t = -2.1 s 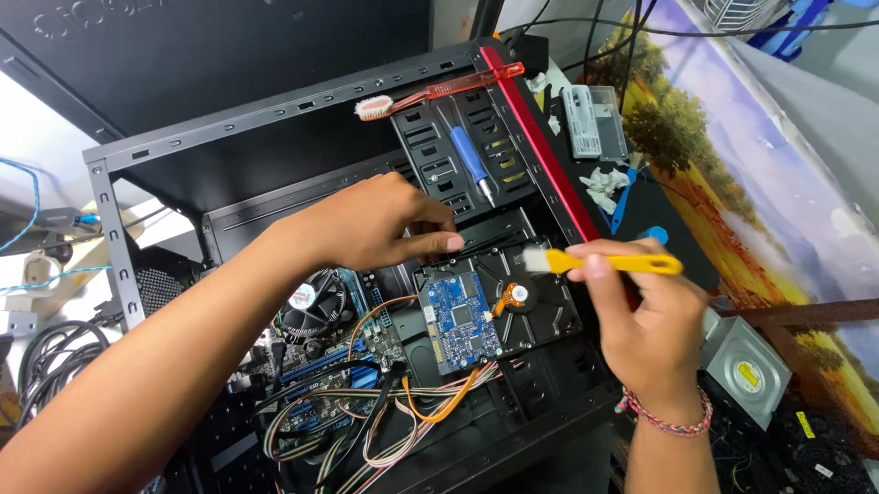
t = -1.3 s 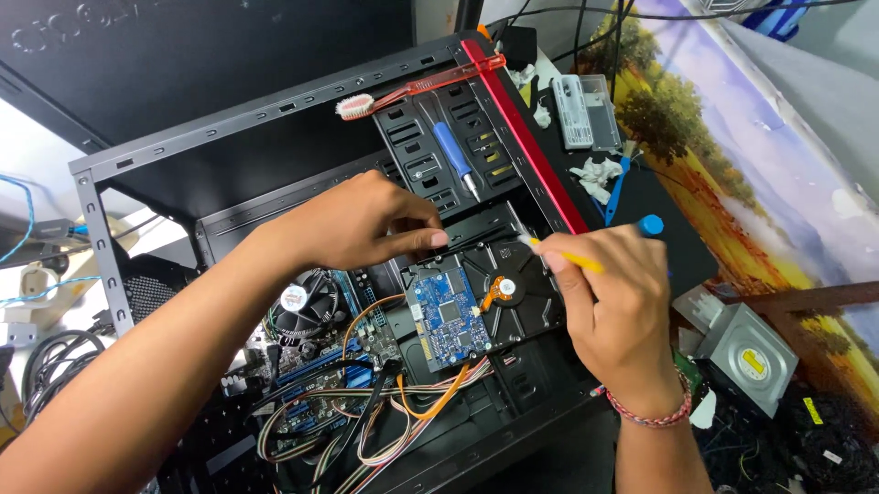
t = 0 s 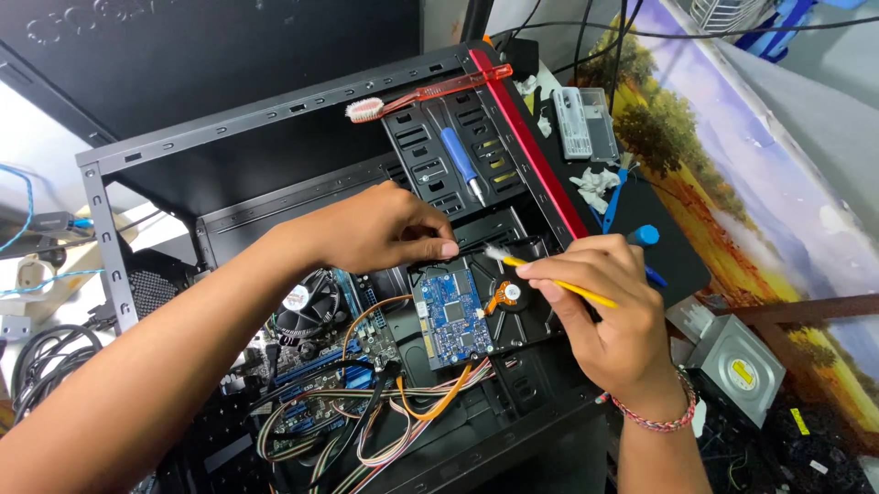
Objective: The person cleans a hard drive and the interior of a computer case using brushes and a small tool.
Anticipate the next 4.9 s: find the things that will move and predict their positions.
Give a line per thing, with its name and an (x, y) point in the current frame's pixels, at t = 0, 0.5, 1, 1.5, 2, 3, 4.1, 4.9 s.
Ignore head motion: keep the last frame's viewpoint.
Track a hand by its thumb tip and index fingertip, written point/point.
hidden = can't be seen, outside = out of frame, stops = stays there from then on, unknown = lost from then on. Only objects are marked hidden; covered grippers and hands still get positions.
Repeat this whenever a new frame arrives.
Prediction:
yellow-handled flat brush: (552, 279) (529, 285) (550, 273) (563, 258) (574, 258) (568, 267) (586, 262) (586, 276)
right hand: (537, 280)/(530, 269) (520, 293)/(510, 273) (542, 271)/(532, 258) (554, 259)/(548, 251) (563, 253)/(559, 251) (557, 263)/(544, 258) (577, 258)/(565, 258) (585, 264)/(577, 270)

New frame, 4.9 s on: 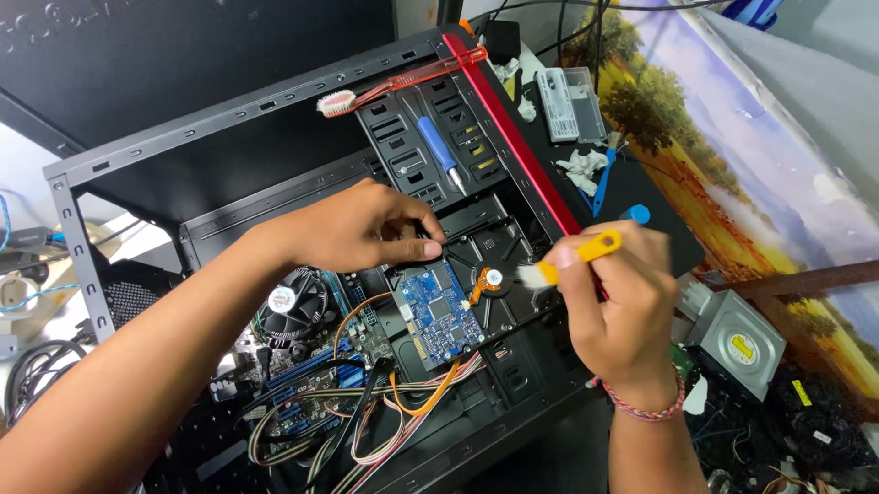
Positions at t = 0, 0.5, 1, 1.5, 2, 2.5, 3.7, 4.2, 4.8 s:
yellow-handled flat brush: (569, 259) (573, 257) (603, 250) (583, 250) (582, 252) (569, 269) (503, 252) (474, 224) (458, 202)
blue-handled round brush: (604, 177) (604, 177) (604, 177) (604, 177) (604, 177) (604, 177) (604, 177) (604, 177) (621, 157)
left hand: (436, 253)/(439, 244) (435, 254)/(441, 243) (434, 253)/(440, 243) (435, 256)/(436, 247) (434, 256)/(437, 247) (434, 254)/(438, 243) (478, 266)/(506, 218) (473, 239)/(478, 214) (454, 219)/(460, 187)
right hand: (567, 248)/(560, 254) (569, 247)/(563, 252) (593, 237)/(579, 247) (572, 241)/(559, 245) (575, 241)/(563, 251) (546, 267)/(543, 275) (488, 283)/(487, 247) (612, 219)/(607, 205) (605, 180)/(613, 179)

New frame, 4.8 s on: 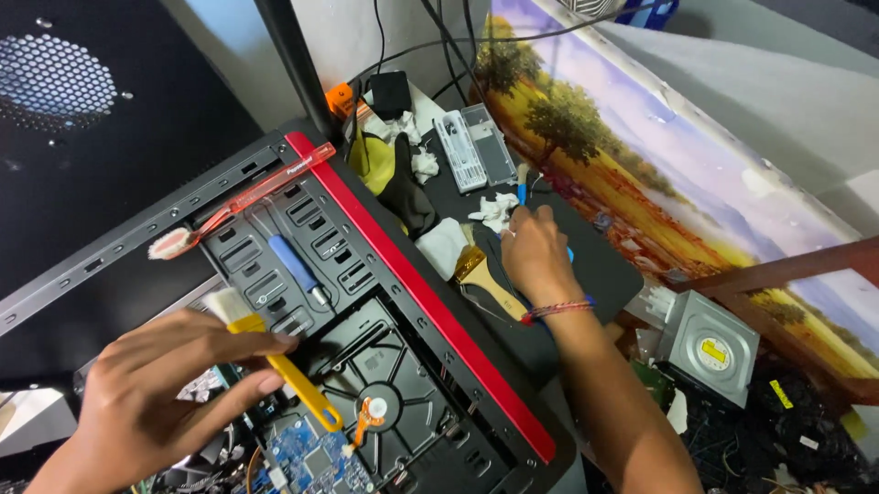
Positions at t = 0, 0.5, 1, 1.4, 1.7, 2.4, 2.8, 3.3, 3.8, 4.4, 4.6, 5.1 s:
yellow-handled flat brush: (276, 358) (257, 364) (221, 412) (253, 425) (254, 424) (260, 409) (256, 409) (254, 409) (246, 417) (246, 417) (247, 418) (236, 428)
blue-handled round brush: (522, 196) (522, 200) (433, 272) (419, 342) (402, 353) (395, 363) (395, 361) (394, 362) (385, 339) (353, 317) stops
hard drive with blue circuit board: (360, 425) (360, 425) (360, 425) (362, 411) (362, 408) (368, 402) (369, 403) (370, 403) (368, 407) (368, 404) (368, 406) (358, 409)
left hand: (275, 381)/(276, 339) (270, 408)/(268, 342) (248, 439)/(243, 389) (256, 463)/(274, 408) (260, 463)/(279, 406) (268, 447)/(286, 398) (261, 438)/(287, 400) (260, 437)/(285, 401) (251, 447)/(281, 412) (253, 447)/(277, 416) (251, 449)/(280, 408) (249, 461)/(274, 417)
right hand: (504, 232)/(513, 227) (507, 225)/(511, 229) (414, 394)/(371, 315) (368, 392)/(358, 372) (343, 395)/(349, 384) (325, 414)/(329, 399) (326, 400)/(342, 393) (317, 409)/(336, 397) (309, 380)/(322, 374) (266, 373)/(300, 374) (269, 364)/(299, 365) (277, 367)/(302, 372)

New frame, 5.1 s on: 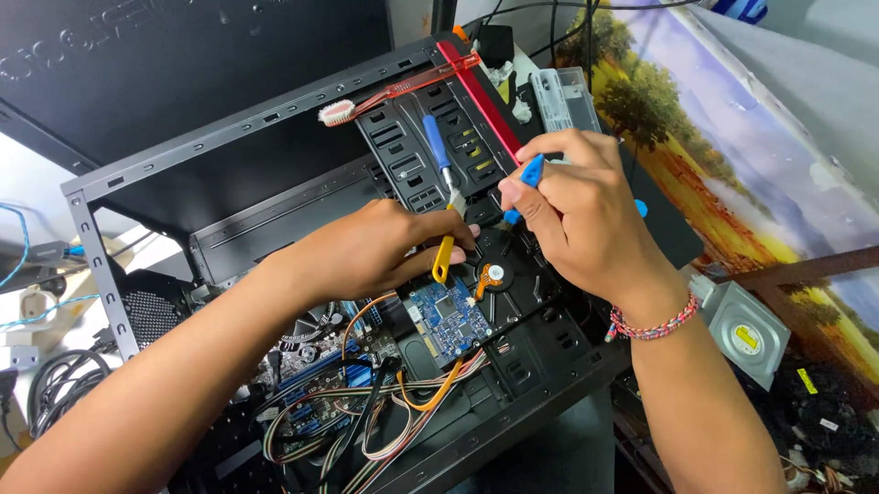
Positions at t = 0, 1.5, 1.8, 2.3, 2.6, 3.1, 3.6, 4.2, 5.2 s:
yellow-handled flat brush: (448, 239) (448, 240) (447, 240) (446, 239) (446, 237) (421, 228) (421, 237) (441, 231) (454, 229)
blue-handled round brush: (522, 192) (526, 194) (528, 194) (536, 191) (577, 191) (506, 231) (502, 229) (499, 219) (589, 250)
hard drive with blue circuit board: (478, 290) (480, 292) (479, 291) (478, 289) (476, 290) (467, 295) (466, 290) (461, 275) (465, 271)
left hand: (463, 259)/(468, 243) (463, 263)/(471, 244) (463, 263)/(471, 244) (456, 256)/(471, 241) (455, 255)/(471, 231) (439, 239)/(436, 226) (427, 340)/(455, 242) (444, 357)/(468, 209) (470, 340)/(467, 199)
right hand: (510, 185)/(509, 204) (507, 191)/(523, 214) (511, 188)/(524, 211) (524, 184)/(525, 205) (583, 204)/(561, 187) (510, 348)/(479, 215) (507, 344)/(489, 251) (479, 327)/(501, 249) (592, 229)/(566, 269)

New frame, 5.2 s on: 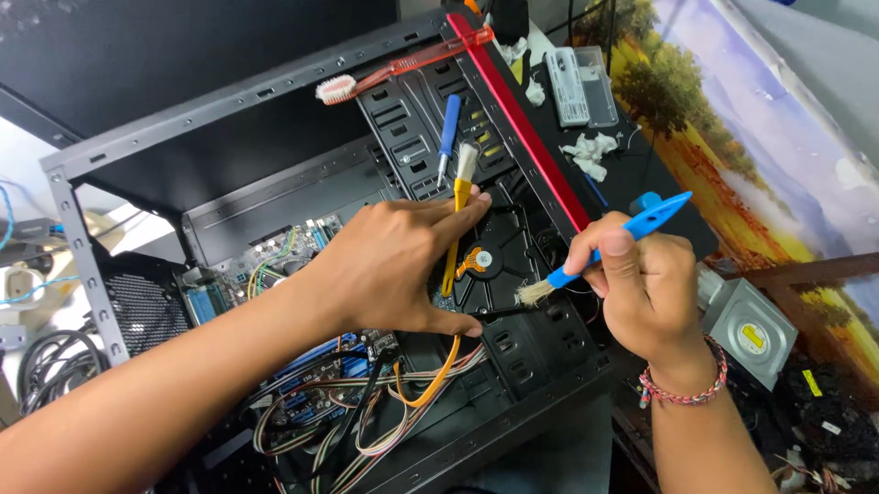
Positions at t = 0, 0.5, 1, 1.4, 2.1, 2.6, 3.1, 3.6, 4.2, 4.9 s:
yellow-handled flat brush: (457, 220) (458, 214) (461, 214) (463, 217) (464, 220) (466, 219) (466, 221) (467, 227) (461, 221) (400, 152)
blue-handled round brush: (604, 248) (557, 250) (538, 265) (541, 261) (555, 249) (551, 254) (555, 243) (575, 246) (566, 273) (597, 229)
left hand: (470, 340)/(472, 186) (470, 326)/(471, 184) (470, 327)/(472, 183) (469, 326)/(475, 185) (467, 328)/(476, 188) (469, 327)/(477, 189) (471, 330)/(477, 189) (475, 338)/(477, 195) (484, 341)/(470, 189) (405, 167)/(437, 138)
right hand: (611, 227)/(577, 267) (537, 249)/(540, 255) (516, 272)/(533, 268) (525, 273)/(538, 273) (530, 264)/(538, 270) (523, 282)/(539, 286) (545, 260)/(559, 270) (550, 260)/(552, 267) (533, 283)/(532, 278) (570, 244)/(576, 243)

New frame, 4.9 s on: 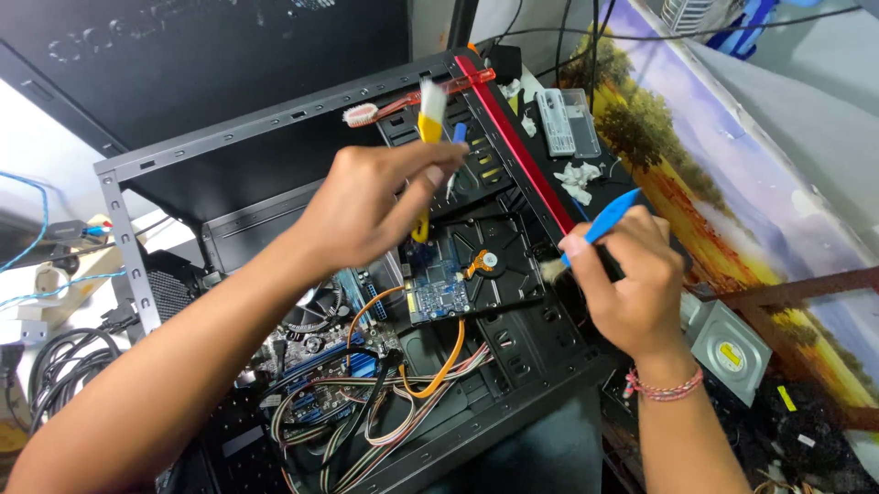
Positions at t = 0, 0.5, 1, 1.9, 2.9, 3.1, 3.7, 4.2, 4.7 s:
yellow-handled flat brush: (427, 159) (381, 87) (409, 105) (505, 175) (542, 226) (557, 226) (559, 225) (573, 228) (575, 236)
blue-handled round brush: (592, 235) (460, 145) (457, 129) (464, 133) stops
left hand: (431, 170)/(457, 149) (385, 115)/(388, 52) (397, 138)/(403, 80) (427, 186)/(380, 212) (426, 160)/(409, 224) (426, 164)/(411, 223) (426, 169)/(413, 225) stops
right hand: (569, 242)/(574, 243) (463, 152)/(465, 139) (456, 139)/(455, 113) (489, 178)/(481, 182) (521, 226)/(511, 219) (534, 222)/(528, 220) (540, 225)/(538, 224) (553, 225)/(551, 230) (556, 226)/(553, 239)

